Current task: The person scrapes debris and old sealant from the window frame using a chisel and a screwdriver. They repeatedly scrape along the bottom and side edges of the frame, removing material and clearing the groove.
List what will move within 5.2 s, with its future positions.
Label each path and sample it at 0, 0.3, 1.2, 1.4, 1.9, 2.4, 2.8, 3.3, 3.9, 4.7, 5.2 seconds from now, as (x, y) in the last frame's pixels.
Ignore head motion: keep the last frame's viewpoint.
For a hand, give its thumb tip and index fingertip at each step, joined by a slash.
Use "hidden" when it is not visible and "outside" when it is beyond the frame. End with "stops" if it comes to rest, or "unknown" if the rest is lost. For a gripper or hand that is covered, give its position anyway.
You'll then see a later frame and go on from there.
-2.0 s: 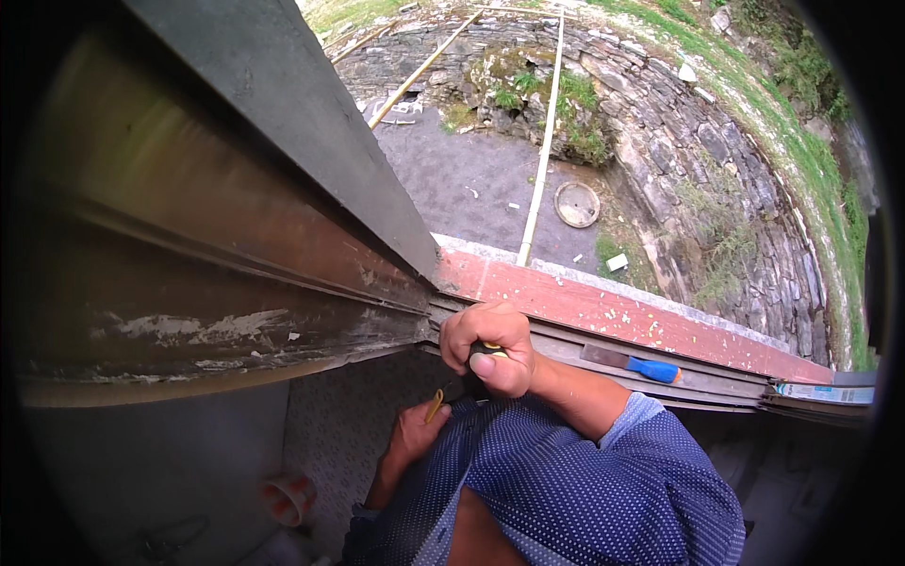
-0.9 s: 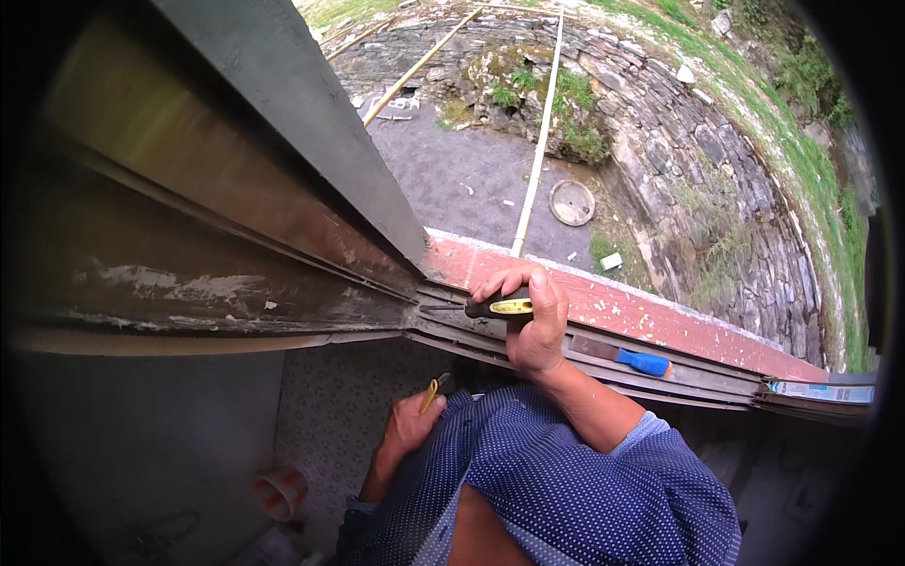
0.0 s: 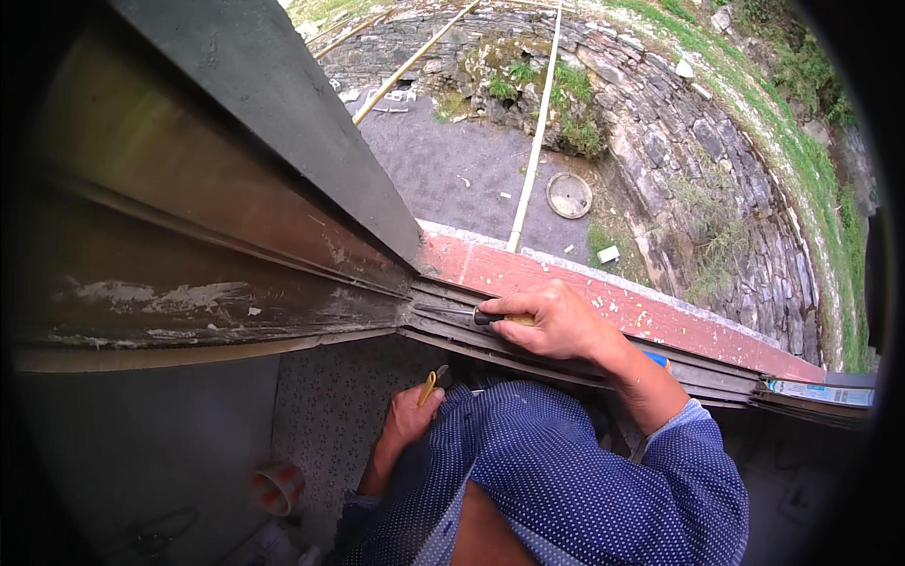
black and yellow screwdriver: (489, 317) (505, 330) (510, 329) (498, 323) (509, 325) (493, 327) (483, 326) (480, 329) (488, 344) (494, 351) (458, 388)
left hand: (442, 393)/(440, 400) (446, 392)/(439, 400) (441, 398)/(435, 406) (443, 394)/(438, 403) (438, 393)/(430, 402) (444, 389)/(435, 398) (447, 392)/(439, 401) (458, 388)/(447, 397) (455, 394)/(447, 402) (451, 392)/(447, 395) (442, 376)/(459, 374)
right hand: (502, 333)/(488, 314) (521, 338)/(507, 322) (531, 336)/(512, 322) (524, 335)/(505, 319) (525, 336)/(509, 323) (520, 339)/(502, 323) (506, 339)/(489, 321) (493, 343)/(480, 326) (502, 350)/(494, 333) (507, 371)/(505, 343) (482, 407)/(482, 377)

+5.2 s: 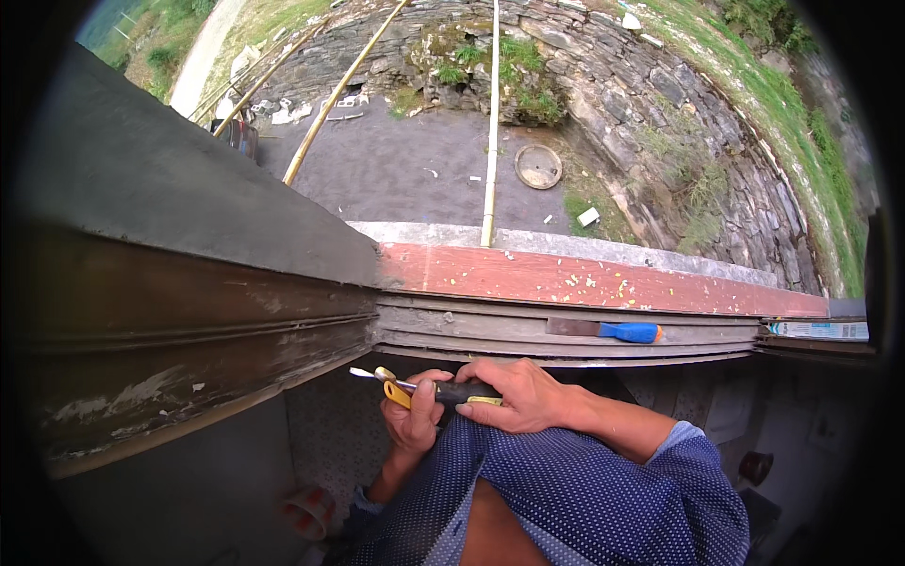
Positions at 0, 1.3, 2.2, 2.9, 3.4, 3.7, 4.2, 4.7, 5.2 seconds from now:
blue-handled chisel: (605, 330) (591, 326) (549, 330) (510, 326) (451, 320) (441, 320) (442, 320) (450, 322) (457, 324)
right hand: (472, 408)/(468, 377) (622, 343)/(620, 324) (577, 342)/(566, 327) (536, 338)/(525, 324) (480, 332)/(483, 326) (468, 332)/(461, 316) (470, 331)/(460, 316) (480, 332)/(468, 316) (487, 336)/(478, 320)

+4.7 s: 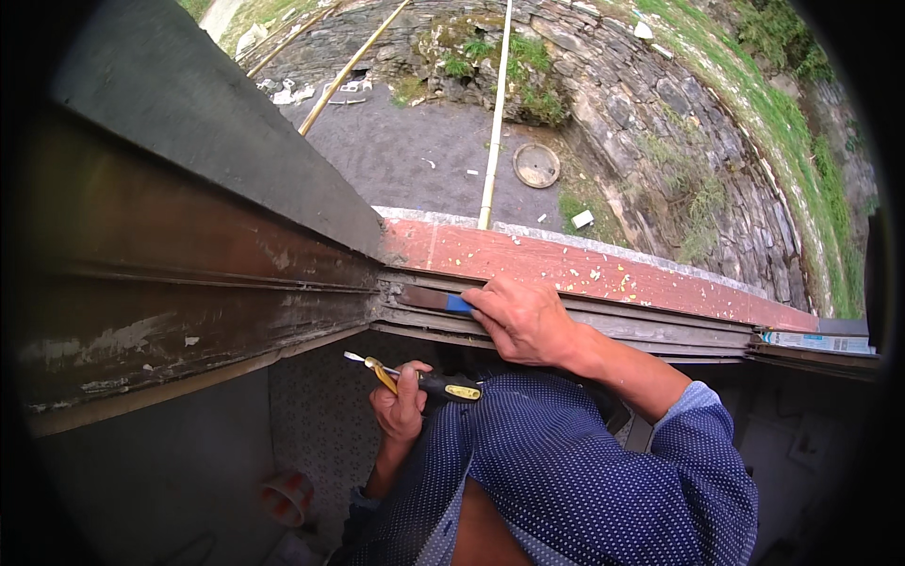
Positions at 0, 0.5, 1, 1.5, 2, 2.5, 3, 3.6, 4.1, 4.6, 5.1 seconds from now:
black and yellow screwdriver: (431, 383) (429, 379) (427, 377) (427, 375) (430, 373) (418, 384) (429, 389) (442, 391) (419, 384) (413, 376) (410, 379)
blue-handled chisel: (452, 303) (460, 306) (490, 254) (496, 310) (451, 307) (442, 303) (441, 303) (439, 302) (436, 302) stops
small yellow-handled brush: (386, 379) (385, 372) (383, 369) (384, 367) (387, 367) (383, 387) (403, 381) (425, 401) (401, 386) (395, 366) (393, 370)
left hand: (406, 367)/(428, 370) (405, 361)/(427, 366) (404, 358)/(425, 363) (404, 356)/(425, 362) (407, 357)/(427, 362) (405, 364)/(414, 369) (432, 375)/(432, 378) (457, 399)/(452, 401) (422, 380)/(428, 396) (415, 369)/(426, 392) (416, 374)/(423, 401)
right hand: (482, 316)/(472, 298) (490, 320)/(482, 303) (513, 271)/(503, 260) (527, 320)/(513, 305) (478, 316)/(467, 303) (469, 315)/(458, 299) (465, 313)/(458, 296) (461, 311)/(456, 294) (458, 312)/(454, 297) (459, 318)/(463, 307) (452, 318)/(458, 310)

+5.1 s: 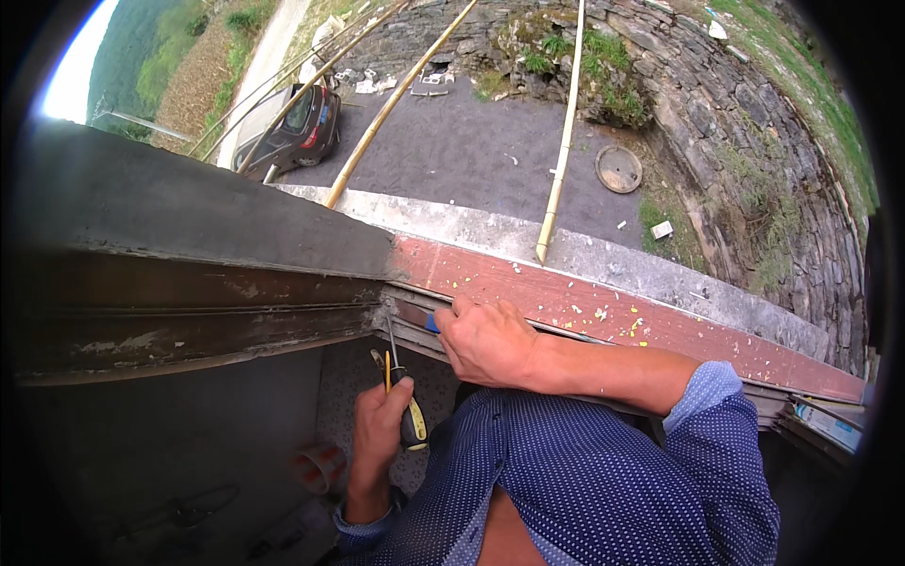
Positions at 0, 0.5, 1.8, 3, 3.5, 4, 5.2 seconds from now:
black and yellow screwdriver: (402, 385) (396, 377) (401, 378) (429, 388) (434, 389) (418, 382) (404, 387)
blue-handled chisel: (430, 323) (430, 325) (435, 330) (528, 225) (557, 226) (518, 228) (437, 326)
small yellow-handled brush: (387, 374) (378, 355) (386, 366) (411, 384) (412, 388) (399, 381) (387, 384)
left hand: (406, 381)/(410, 407) (399, 364)/(400, 394) (406, 374)/(407, 404) (436, 389)/(435, 412) (439, 393)/(432, 419) (423, 387)/(427, 411) (407, 391)/(414, 414)
right hand: (446, 337)/(456, 329) (444, 342)/(453, 330) (453, 349)/(454, 331) (538, 230)/(540, 231) (563, 232)/(567, 232) (542, 238)/(536, 229) (450, 336)/(460, 338)

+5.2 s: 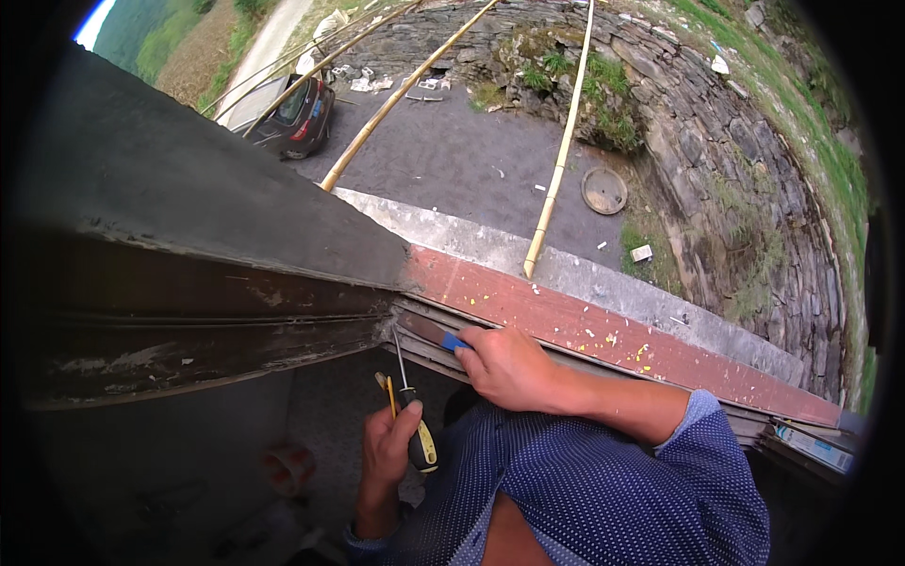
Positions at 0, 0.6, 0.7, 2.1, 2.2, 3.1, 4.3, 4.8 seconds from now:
black and yellow screwdriver: (409, 402) (408, 382) (407, 381) (385, 392) (387, 392) (393, 401) (401, 403) (409, 398)
blue-handled chisel: (448, 341) (445, 339) (444, 339) (425, 337) (427, 337) (445, 342) (450, 348) (498, 279)
small yellow-handled brush: (392, 398) (390, 371) (389, 370) (362, 366) (368, 364) (370, 390) (379, 393) (387, 386)
left hand: (414, 406)/(419, 429) (410, 382)/(418, 407) (410, 381)/(418, 406) (381, 376)/(393, 390) (383, 377)/(394, 391) (389, 399)/(407, 422) (399, 402)/(414, 427) (406, 397)/(418, 422)
right hand: (463, 353)/(471, 354) (462, 352)/(473, 351) (462, 352)/(474, 352) (447, 365)/(450, 361) (447, 366)/(450, 361) (460, 356)/(472, 357) (470, 361)/(473, 362) (521, 292)/(512, 284)

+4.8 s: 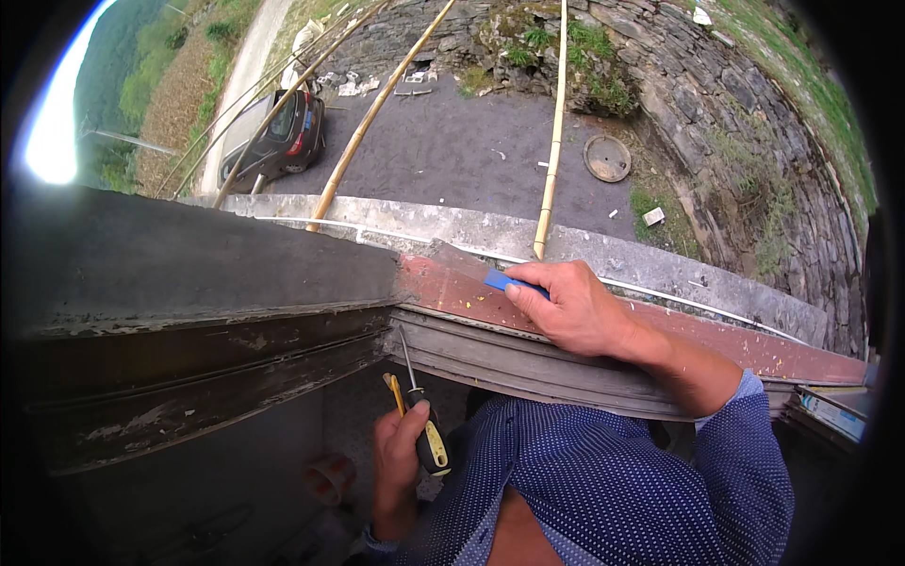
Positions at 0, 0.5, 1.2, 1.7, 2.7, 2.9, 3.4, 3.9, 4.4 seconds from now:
black and yellow screwdriver: (420, 405) (416, 388) (401, 384) (401, 390) (409, 419) (420, 423) (442, 407) (448, 400) (437, 414)
blue-handled chisel: (492, 279) (562, 237) (508, 332) (509, 370) (478, 364) (501, 350) (549, 367) (565, 370) (565, 370)
small yellow-handled brush: (397, 396) (393, 380) (380, 364) (379, 379) (390, 411) (401, 417) (422, 403) (428, 403) (418, 428)
left hand: (417, 404)/(432, 427) (413, 387)/(427, 413) (396, 372)/(414, 398) (399, 390)/(417, 412) (409, 422)/(420, 446) (423, 426)/(429, 448) (445, 414)/(448, 433) (451, 409)/(470, 413) (443, 427)/(468, 411)
right hand: (515, 291)/(507, 281) (573, 245)/(578, 245) (537, 344)/(528, 331) (536, 383)/(526, 371) (506, 381)/(501, 360) (525, 368)/(527, 353) (581, 388)/(593, 373) (535, 407)/(532, 383) (502, 433)/(492, 427)

